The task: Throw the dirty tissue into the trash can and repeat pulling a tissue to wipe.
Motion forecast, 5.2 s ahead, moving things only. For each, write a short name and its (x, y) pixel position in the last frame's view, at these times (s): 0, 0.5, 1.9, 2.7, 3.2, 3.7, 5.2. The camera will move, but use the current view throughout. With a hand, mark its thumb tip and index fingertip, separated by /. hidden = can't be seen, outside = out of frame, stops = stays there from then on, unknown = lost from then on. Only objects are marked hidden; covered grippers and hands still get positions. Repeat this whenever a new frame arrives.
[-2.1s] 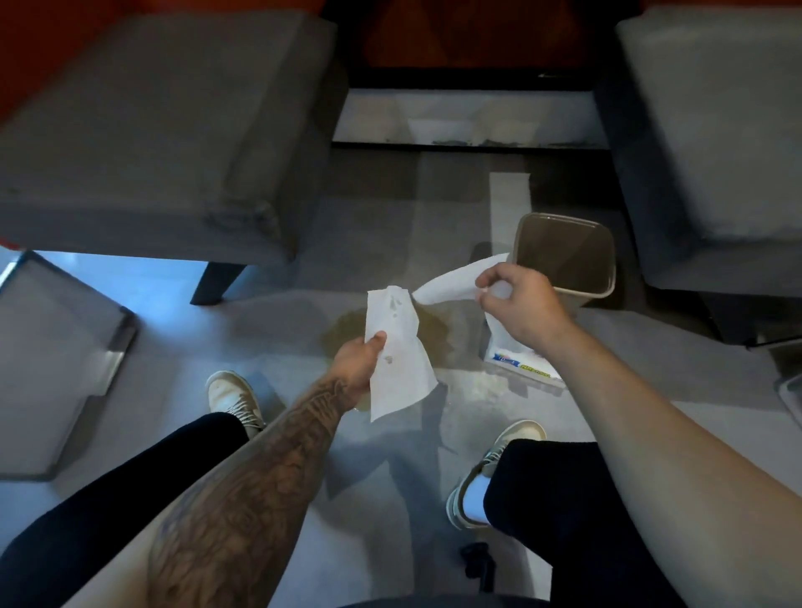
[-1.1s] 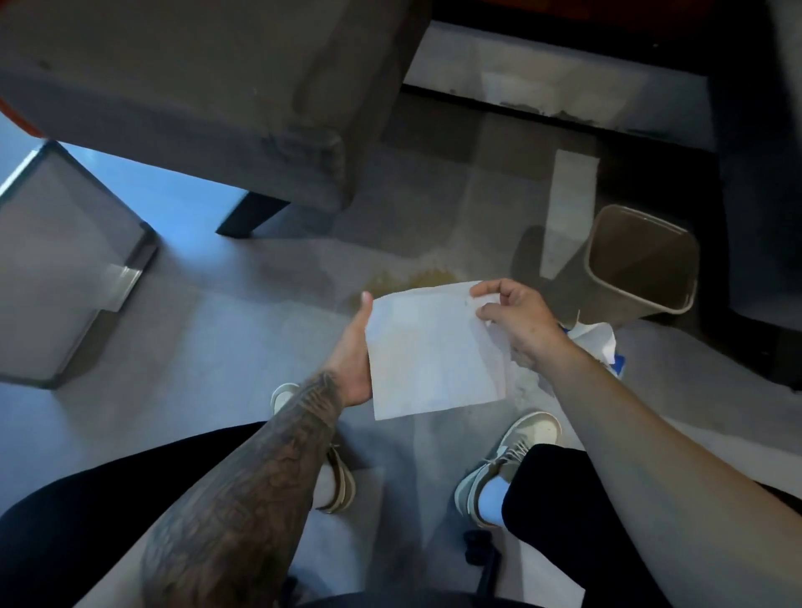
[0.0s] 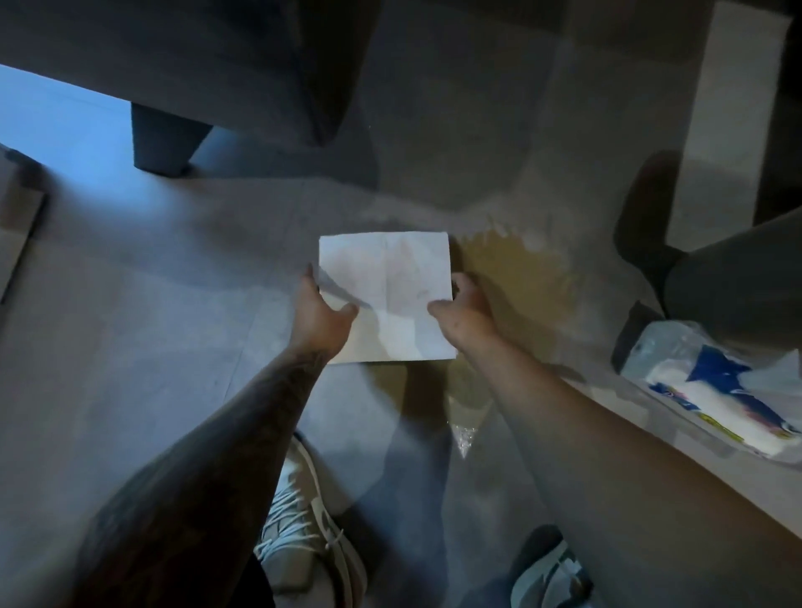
white paper tissues: (386, 296) (384, 304) (411, 367) (448, 355) (468, 348) (450, 357) (434, 365)
left hand: (356, 303)/(316, 267) (347, 321)/(356, 283) (357, 416)/(322, 348) (352, 422)/(323, 346) (355, 425)/(323, 346) stops
right hand: (430, 302)/(438, 283) (430, 319)/(433, 302) (419, 388)/(420, 347) (423, 384)/(426, 340) (451, 377)/(456, 334) (461, 385)/(450, 361) (440, 358)/(446, 355)

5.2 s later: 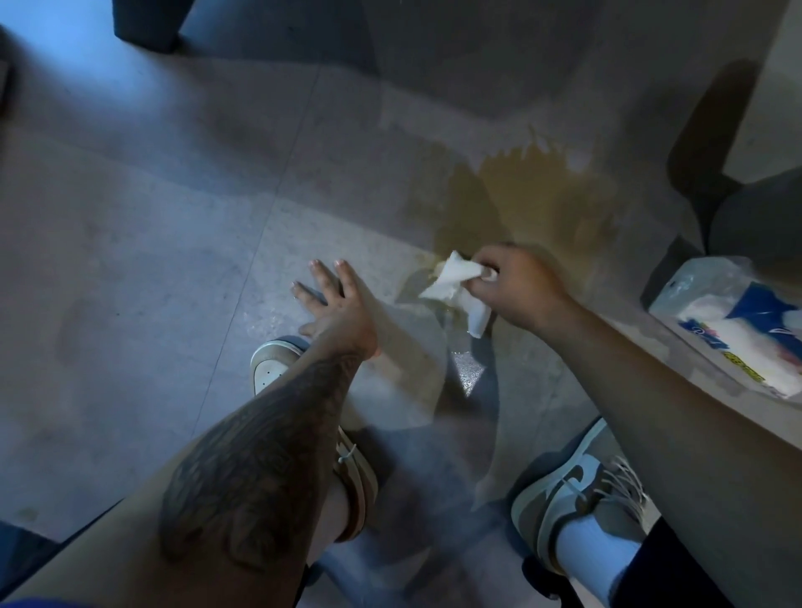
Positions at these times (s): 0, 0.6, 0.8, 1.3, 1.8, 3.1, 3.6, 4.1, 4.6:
white paper tissues: (460, 287) (460, 264) (456, 271) (449, 242) (437, 204) (411, 291) (444, 280) (463, 304) (450, 335)
right hand: (468, 280)/(473, 277) (480, 278)/(480, 259) (483, 287)/(473, 260) (472, 247)/(455, 231) (454, 220)/(447, 218) (429, 310)/(413, 296) (465, 296)/(450, 284) (483, 322)/(466, 306) (472, 355)/(455, 340)

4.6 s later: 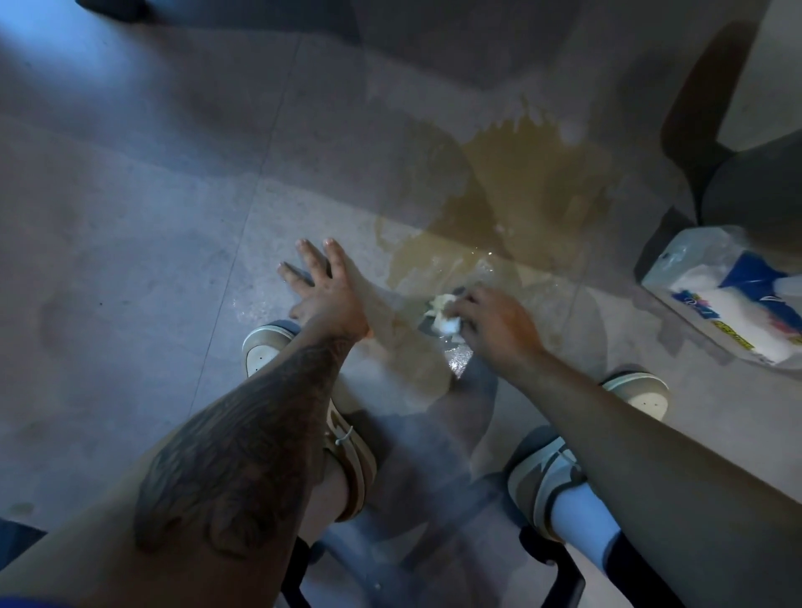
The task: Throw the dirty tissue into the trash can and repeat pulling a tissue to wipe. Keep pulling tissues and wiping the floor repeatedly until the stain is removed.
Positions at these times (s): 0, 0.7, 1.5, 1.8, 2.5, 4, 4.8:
white paper tissues: (444, 315) (572, 197) outside outside outside outside hidden
white paper tissues: hidden outside outside outside outside (673, 283) (709, 318)
left hand: (366, 333)/(327, 241) (485, 267)/(463, 272) outside outside outside (751, 228)/(702, 252) (797, 251)/(712, 265)
right hand: (466, 333)/(449, 319) (584, 217)/(598, 206) outside outside outside outside outside

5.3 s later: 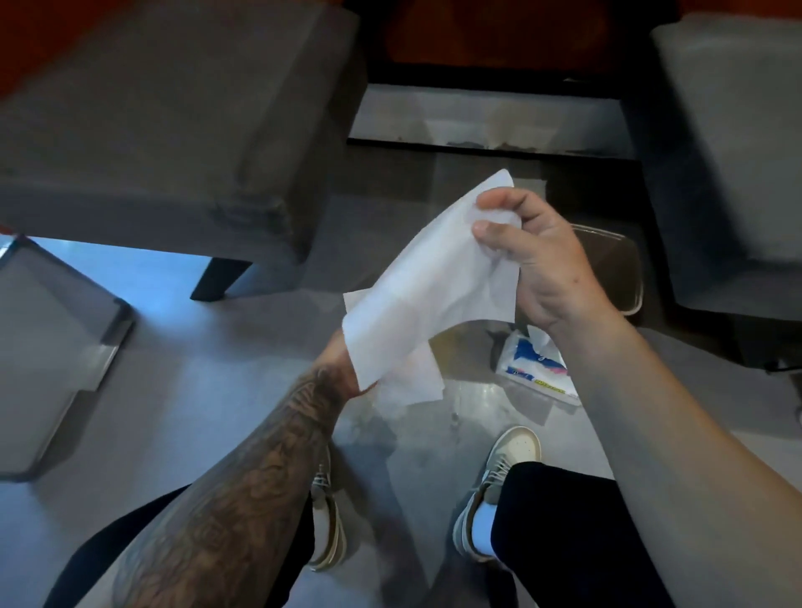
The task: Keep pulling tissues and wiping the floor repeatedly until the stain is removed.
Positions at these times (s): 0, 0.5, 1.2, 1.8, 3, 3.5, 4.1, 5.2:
white paper tissues: (426, 288) (397, 356) (351, 407) (347, 389) (366, 399) (393, 416) (424, 418) (420, 407)
left hand: (389, 328)/(398, 326) (329, 299)/(381, 307) (318, 389)/(328, 391) (310, 394)/(306, 386) (323, 442)/(296, 391) (328, 442)/(297, 391) stops
right hand: (472, 231)/(479, 211) (438, 319)/(432, 305) (394, 409)/(393, 393) (373, 389)/(386, 374) (347, 423)/(353, 391) (379, 440)/(378, 410) (429, 447)/(432, 424) (421, 417)/(425, 404)

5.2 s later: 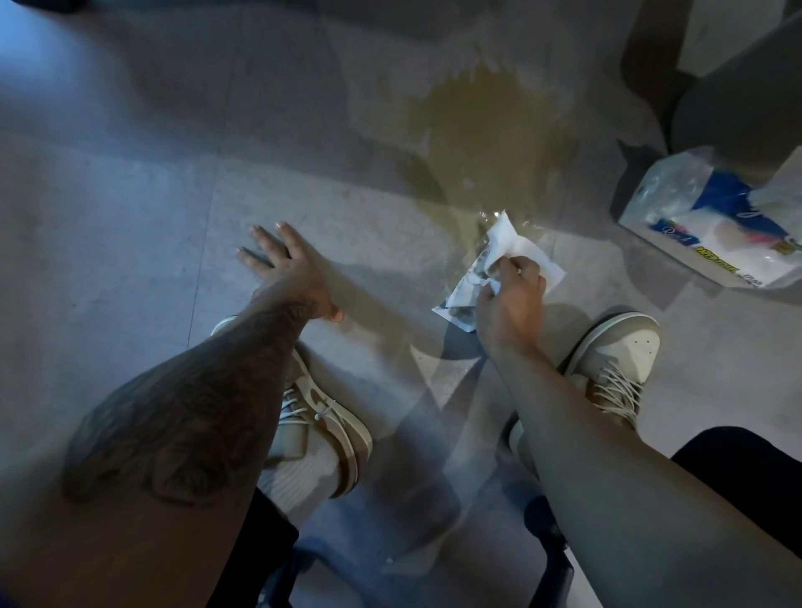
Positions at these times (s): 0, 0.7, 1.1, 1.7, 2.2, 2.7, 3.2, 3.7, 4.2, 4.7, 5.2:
white paper tissues: (491, 273) (526, 233) (555, 230) (489, 239) (489, 315) (440, 247) (431, 294) (398, 216) (408, 164) (333, 93) (320, 121)
right hand: (489, 288)/(495, 267) (533, 234)/(551, 230) (568, 243)/(579, 236) (505, 255)/(499, 240) (501, 328)/(505, 313) (457, 265)/(453, 245) (444, 308)/(442, 289) (429, 228)/(412, 208) (426, 184)/(421, 176) (343, 113)/(351, 99) (334, 141)/(330, 113)

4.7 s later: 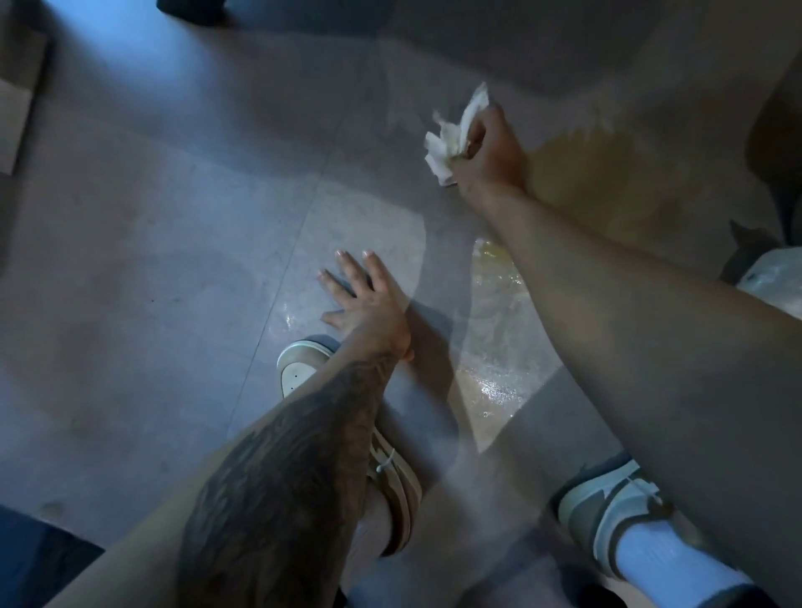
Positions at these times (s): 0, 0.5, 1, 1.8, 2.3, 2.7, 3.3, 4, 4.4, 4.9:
white paper tissues: (454, 138) (429, 161) (483, 169) (471, 165) (443, 240) (500, 120) (486, 209) (491, 248) (484, 280) (534, 273)
right hand: (458, 158)/(470, 146) (440, 183)/(440, 154) (487, 181)/(488, 171) (478, 174)/(477, 162) (451, 249)/(455, 248) (504, 132)/(500, 117) (501, 217)/(493, 211) (512, 255)/(500, 246) (501, 289)/(496, 283) (556, 281)/(554, 266)

